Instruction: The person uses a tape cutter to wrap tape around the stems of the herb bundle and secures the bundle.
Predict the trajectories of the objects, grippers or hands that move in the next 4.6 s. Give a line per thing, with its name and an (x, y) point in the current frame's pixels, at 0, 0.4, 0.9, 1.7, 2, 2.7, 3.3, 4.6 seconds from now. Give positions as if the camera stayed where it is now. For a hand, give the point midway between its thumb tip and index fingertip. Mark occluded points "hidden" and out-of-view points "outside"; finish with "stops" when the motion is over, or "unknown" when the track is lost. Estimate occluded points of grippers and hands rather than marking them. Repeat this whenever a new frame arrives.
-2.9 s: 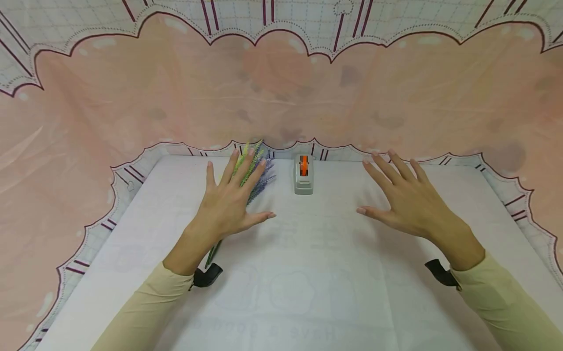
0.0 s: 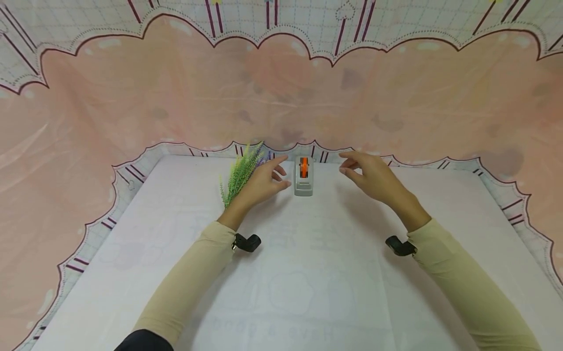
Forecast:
left hand: (284, 170) (289, 169) (295, 168) (297, 168) stops
right hand: (334, 164) (329, 164) (324, 163) (314, 162) (304, 163) (294, 167) (298, 169) (299, 170)

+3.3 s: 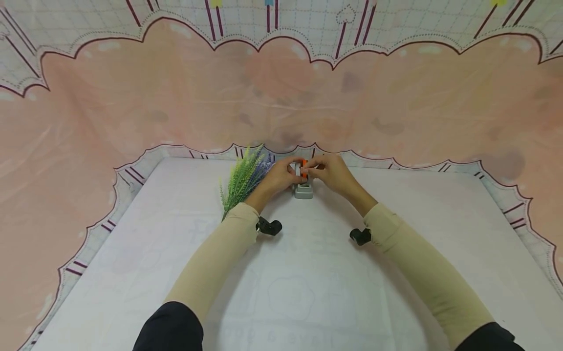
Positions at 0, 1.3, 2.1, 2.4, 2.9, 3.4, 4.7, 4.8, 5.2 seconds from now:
strip of clear tape: hidden (318, 171) (305, 180) (305, 182) (305, 183) (305, 186) (305, 191) stops
right hand: (298, 172) (299, 172) (300, 183) (301, 185) (300, 186) (302, 187) (302, 193) stops

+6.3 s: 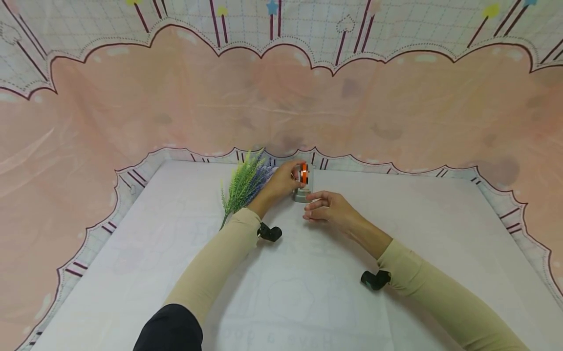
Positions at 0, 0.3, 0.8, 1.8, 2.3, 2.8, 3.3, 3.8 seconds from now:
strip of clear tape: (305, 202) (305, 204) (304, 208) (304, 214) (304, 216) (305, 217) stops
right hand: (301, 206) (301, 208) (299, 211) (298, 214) (298, 216) stops

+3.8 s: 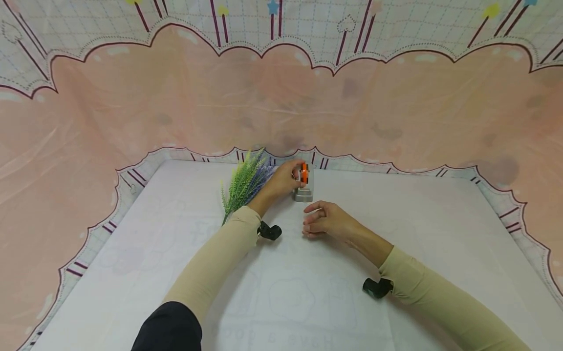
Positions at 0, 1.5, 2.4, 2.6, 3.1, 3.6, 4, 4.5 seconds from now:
left hand: (301, 172) (272, 182) (231, 202) (224, 208) (220, 223) (225, 227) (226, 228) (217, 226)

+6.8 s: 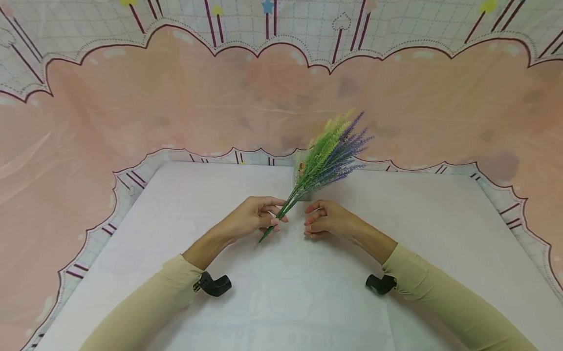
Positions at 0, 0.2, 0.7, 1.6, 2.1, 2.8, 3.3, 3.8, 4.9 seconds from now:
green and purple herb bundle: (317, 170) (328, 173) (344, 181) (353, 191) (359, 205) (361, 209) (363, 206) (365, 209) (370, 209)
left hand: (277, 213) (283, 211) (293, 208) (297, 215) (301, 219) (300, 221) (301, 220) (301, 216) (299, 220)
right hand: (300, 220) (300, 220) (301, 220) (312, 228) (311, 226) (305, 222) (302, 221) (303, 215) (310, 222)

